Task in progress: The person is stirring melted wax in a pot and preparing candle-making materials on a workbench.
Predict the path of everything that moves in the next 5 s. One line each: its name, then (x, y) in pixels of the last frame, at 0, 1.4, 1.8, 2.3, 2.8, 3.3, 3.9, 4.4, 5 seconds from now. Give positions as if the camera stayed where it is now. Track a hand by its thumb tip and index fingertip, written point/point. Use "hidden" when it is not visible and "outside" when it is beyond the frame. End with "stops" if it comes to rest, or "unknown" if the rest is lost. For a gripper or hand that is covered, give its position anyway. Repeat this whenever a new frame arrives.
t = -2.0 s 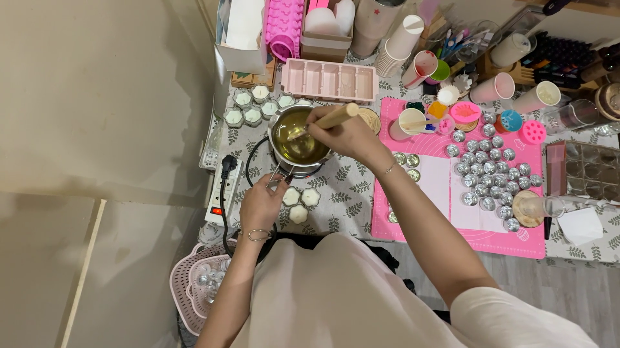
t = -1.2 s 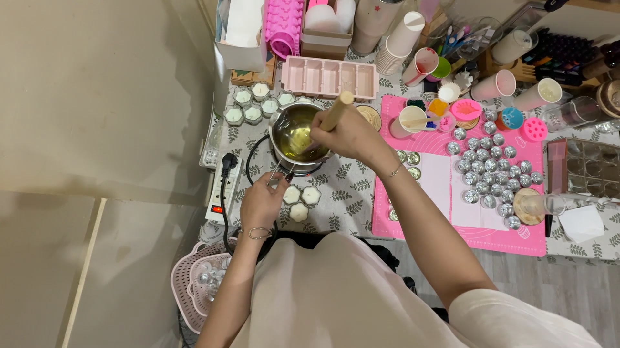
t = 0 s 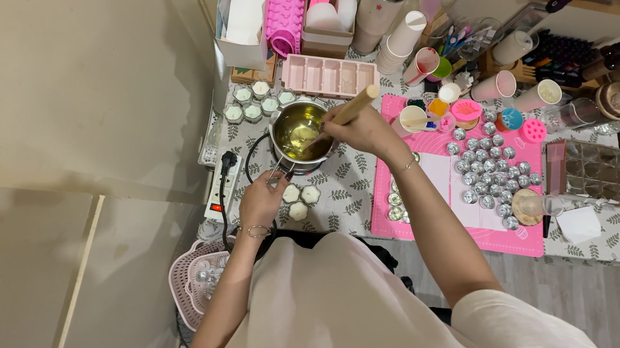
pink silicone spatula with wooden handle: (336, 122) (345, 104) (349, 103) (306, 192) (287, 199) (269, 199) (267, 202) (281, 203) (277, 200)
flat wooden craft stick: (422, 123) (422, 123) (422, 123) (422, 123) (422, 123) (422, 123) (422, 123) (432, 126) (378, 136)
left hand: (286, 180)/(280, 176) (286, 182)/(274, 175) (265, 170)/(238, 153) (283, 170)/(300, 182) (283, 169)/(290, 177) (277, 171)/(286, 185) (272, 173)/(282, 184) (282, 179)/(296, 185) (281, 175)/(294, 183)
right hand: (325, 128)/(325, 126) (325, 104)/(326, 111) (326, 106)/(327, 113) (289, 180)/(299, 174) (283, 204)/(287, 180) (409, 160)/(409, 158) (421, 123)/(431, 116) (434, 123)/(435, 124) (391, 155)/(385, 151)

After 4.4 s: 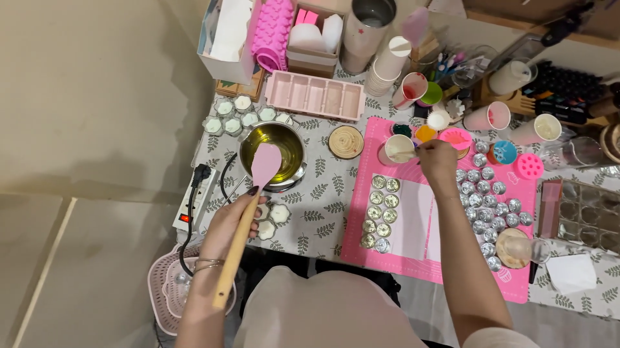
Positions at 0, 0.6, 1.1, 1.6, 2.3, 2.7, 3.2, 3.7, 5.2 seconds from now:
pink silicone spatula with wooden handle: (244, 220) (239, 217) (231, 225) (225, 226) (228, 232) (224, 230) (231, 223) (232, 222) (235, 220)
flat wooden craft stick: (409, 153) (345, 160) (277, 164) (273, 150) (262, 159) (269, 152) (257, 161) (260, 158) (245, 156)
left hand: (247, 196)/(263, 203) (245, 192)/(261, 200) (239, 201)/(254, 208) (235, 202)/(250, 211) (239, 205)/(254, 214) (234, 206)/(250, 214) (239, 202)/(254, 210) (238, 199)/(253, 207) (241, 196)/(257, 207)
right hand: (419, 148)/(420, 148) (367, 179)/(362, 173) (307, 177)/(305, 170) (306, 165)/(303, 157) (303, 177)/(293, 165) (308, 171)/(301, 160) (296, 176)/(294, 168) (299, 173)/(296, 166) (294, 179)/(282, 170)

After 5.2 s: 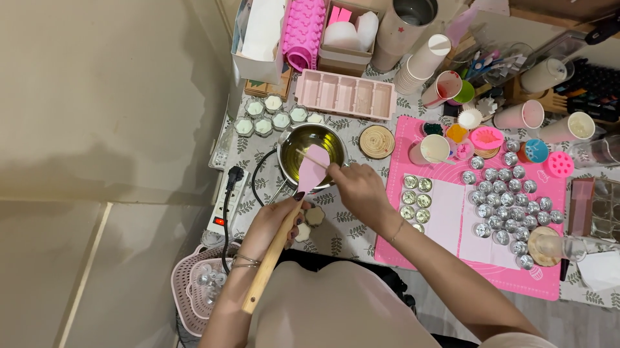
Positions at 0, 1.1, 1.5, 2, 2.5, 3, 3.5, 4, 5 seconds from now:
pink silicone spatula with wooden handle: (287, 222) (294, 228) (292, 228) (282, 227) (289, 237) (289, 227) stops
flat wooden craft stick: (315, 160) (311, 164) (327, 147) (319, 161) (333, 149) (316, 173) (327, 156) (309, 179) (320, 158)
left hand: (293, 198)/(307, 209) (302, 205)/(309, 216) (301, 207)/(307, 217) (287, 202)/(302, 210) (298, 215)/(302, 217) (303, 212)/(295, 217) stops
right hand: (344, 180)/(332, 172) (345, 178)/(333, 169) (354, 168)/(345, 157) (348, 183)/(339, 171) (354, 172)/(352, 164) (345, 191)/(337, 181) (349, 174)/(343, 164) (345, 191)/(332, 181) (346, 176)/(339, 167)

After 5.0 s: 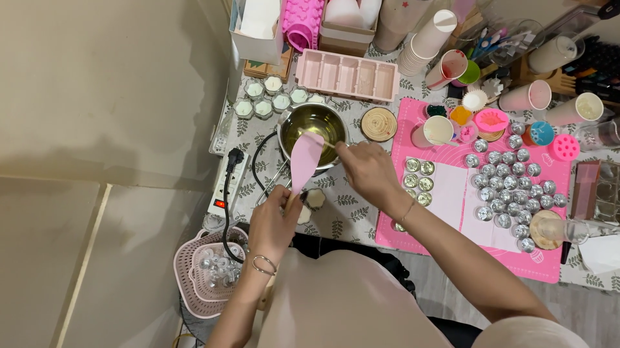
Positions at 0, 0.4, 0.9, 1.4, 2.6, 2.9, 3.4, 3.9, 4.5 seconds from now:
flat wooden craft stick: (320, 140) (305, 154) (332, 122) (329, 147) (311, 168) (322, 157) (329, 139) (329, 150) (332, 149)
right hand: (346, 159)/(339, 149) (341, 174)/(326, 162) (343, 140)/(342, 143) (335, 145)/(337, 154) (339, 180)/(336, 174) (347, 174)/(344, 170) (349, 155)/(350, 154) (335, 151)/(333, 159) (349, 166)/(345, 175)

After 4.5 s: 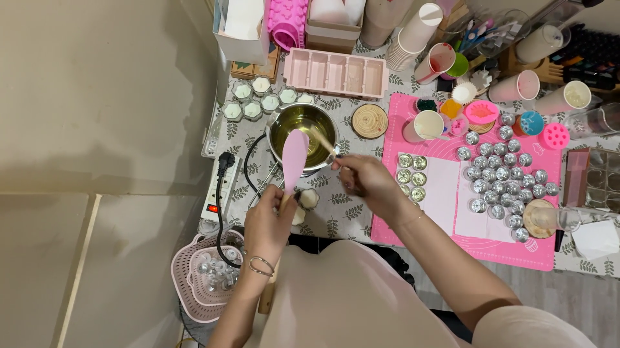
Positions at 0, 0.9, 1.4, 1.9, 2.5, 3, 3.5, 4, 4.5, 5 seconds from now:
flat wooden craft stick: (324, 142) (312, 138) (325, 137) (325, 129) (315, 133) (313, 142) (321, 126) (318, 121) (314, 129) (331, 142)
right hand: (341, 158)/(337, 168) (334, 158)/(331, 155) (347, 158)/(335, 162) (345, 153)/(333, 150) (327, 146)/(325, 140) (329, 161)/(329, 151) (337, 146)/(332, 151) (329, 137)/(327, 142) (325, 144)/(325, 150) (349, 163)/(347, 170)

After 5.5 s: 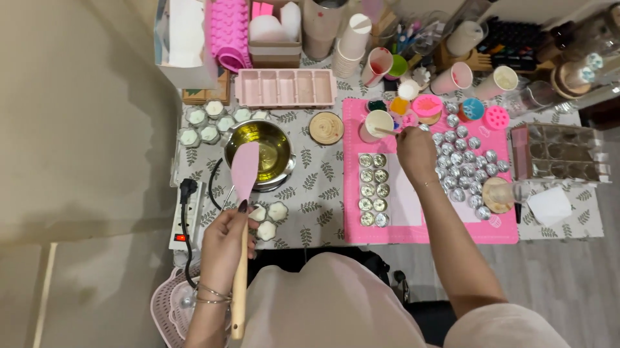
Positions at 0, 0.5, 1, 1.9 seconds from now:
pink silicone spatula with wooden handle: (242, 232) (244, 233) (240, 232) (202, 224)
left hand: (244, 215)/(254, 217) (242, 210)/(262, 210) (238, 215)/(257, 216) (218, 203)/(224, 202)
right hand: (400, 136)/(404, 138) (326, 174)/(324, 163) (296, 215)/(292, 208) (469, 192)/(478, 189)

